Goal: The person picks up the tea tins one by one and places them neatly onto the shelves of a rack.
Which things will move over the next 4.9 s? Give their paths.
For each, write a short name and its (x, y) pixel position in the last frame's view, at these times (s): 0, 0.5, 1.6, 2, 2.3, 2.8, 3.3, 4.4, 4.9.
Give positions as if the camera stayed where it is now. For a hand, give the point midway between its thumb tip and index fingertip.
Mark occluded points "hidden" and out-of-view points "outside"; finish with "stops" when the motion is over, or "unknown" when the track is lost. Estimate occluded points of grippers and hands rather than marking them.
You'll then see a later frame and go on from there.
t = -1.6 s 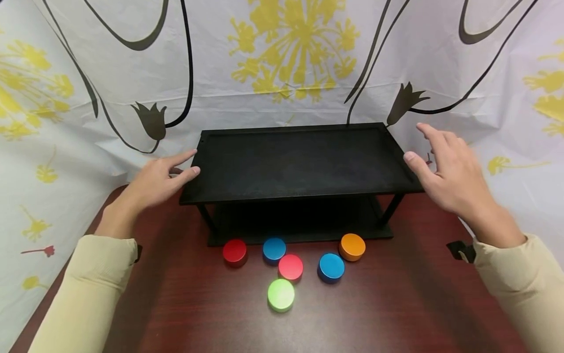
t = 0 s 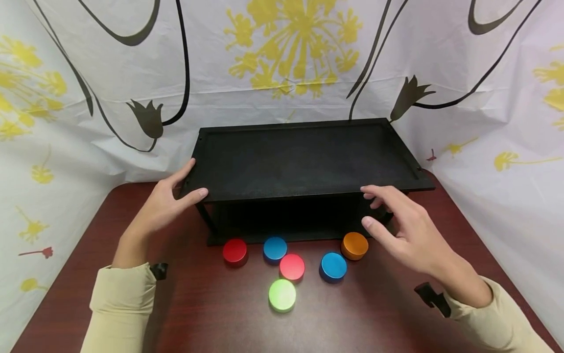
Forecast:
orange round tea tin: (354, 245) (354, 245) (354, 245) (354, 245) (354, 245) (354, 245) (354, 239) (364, 228) (371, 219)
right hand: (368, 207) (353, 221) (354, 233) (354, 241) (355, 243) (357, 244) (357, 239) (367, 228) (375, 220)

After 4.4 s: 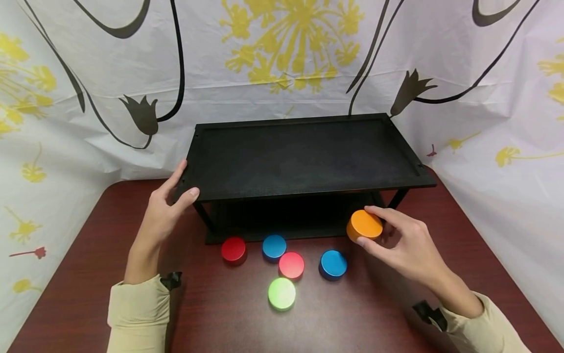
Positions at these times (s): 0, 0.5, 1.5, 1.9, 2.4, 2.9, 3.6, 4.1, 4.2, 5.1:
orange round tea tin: (365, 227) (372, 217) (397, 179) (402, 169) (404, 164) (406, 161) stops
right hand: (368, 227) (376, 218) (403, 176) (407, 165) (408, 161) (410, 157) (412, 154) (413, 153) (415, 153) (400, 189)

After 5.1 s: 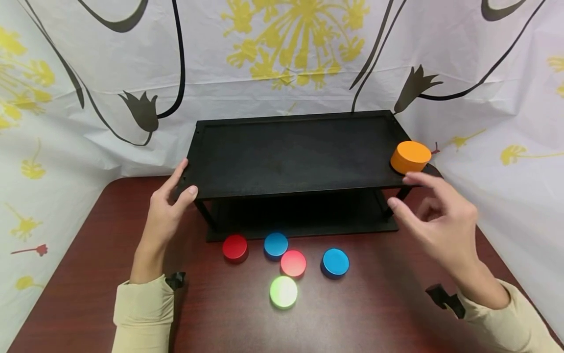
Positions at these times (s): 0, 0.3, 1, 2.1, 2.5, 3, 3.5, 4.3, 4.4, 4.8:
blue round tea tin: (335, 263) (335, 263) (335, 263) (335, 263) (335, 263) (335, 263) (334, 264) (334, 255) (335, 253) (334, 244)
right hand: (405, 189) (392, 212) (359, 233) (336, 261) (336, 262) (337, 262) (336, 263) (336, 256) (337, 252) (336, 245)

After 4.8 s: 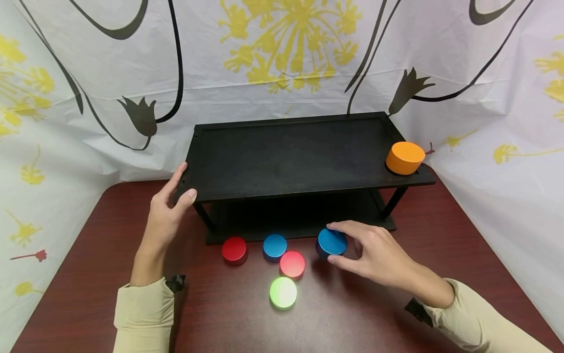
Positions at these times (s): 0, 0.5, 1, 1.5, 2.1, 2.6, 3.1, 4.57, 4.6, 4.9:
blue round tea tin: (331, 243) (335, 233) (340, 225) (349, 211) (358, 191) (361, 174) (361, 164) (366, 161) stops
right hand: (334, 245) (337, 234) (341, 225) (350, 213) (359, 190) (363, 172) (363, 160) (368, 156) stops

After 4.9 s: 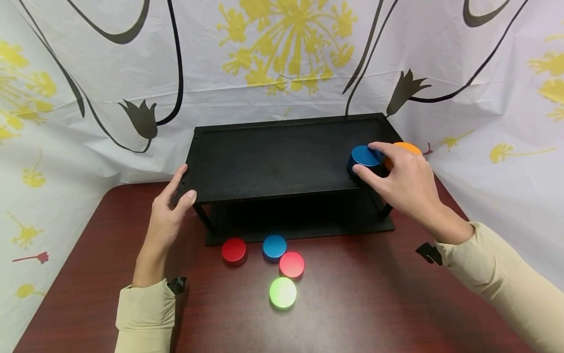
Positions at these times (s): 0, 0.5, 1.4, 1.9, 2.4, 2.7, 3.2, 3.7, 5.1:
right hand: (367, 157) (366, 158) (365, 166) (346, 200) (331, 225) (321, 240) (307, 259) (300, 265) (294, 268)

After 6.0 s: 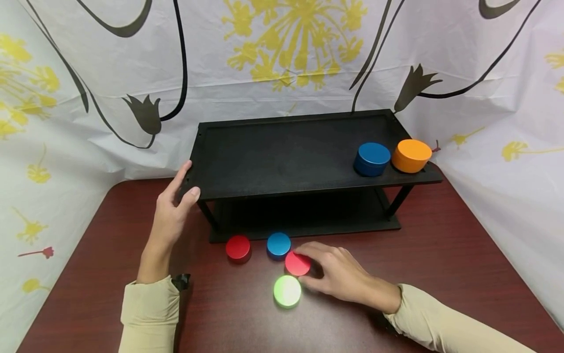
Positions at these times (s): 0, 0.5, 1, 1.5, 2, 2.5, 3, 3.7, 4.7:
red round tea tin: (297, 264) (299, 260) (302, 253) (306, 239) (313, 216) (315, 196) (320, 181) (326, 168) (328, 163)
right hand: (300, 266) (301, 262) (306, 257) (311, 244) (317, 218) (320, 199) (324, 183) (330, 167) (333, 160)

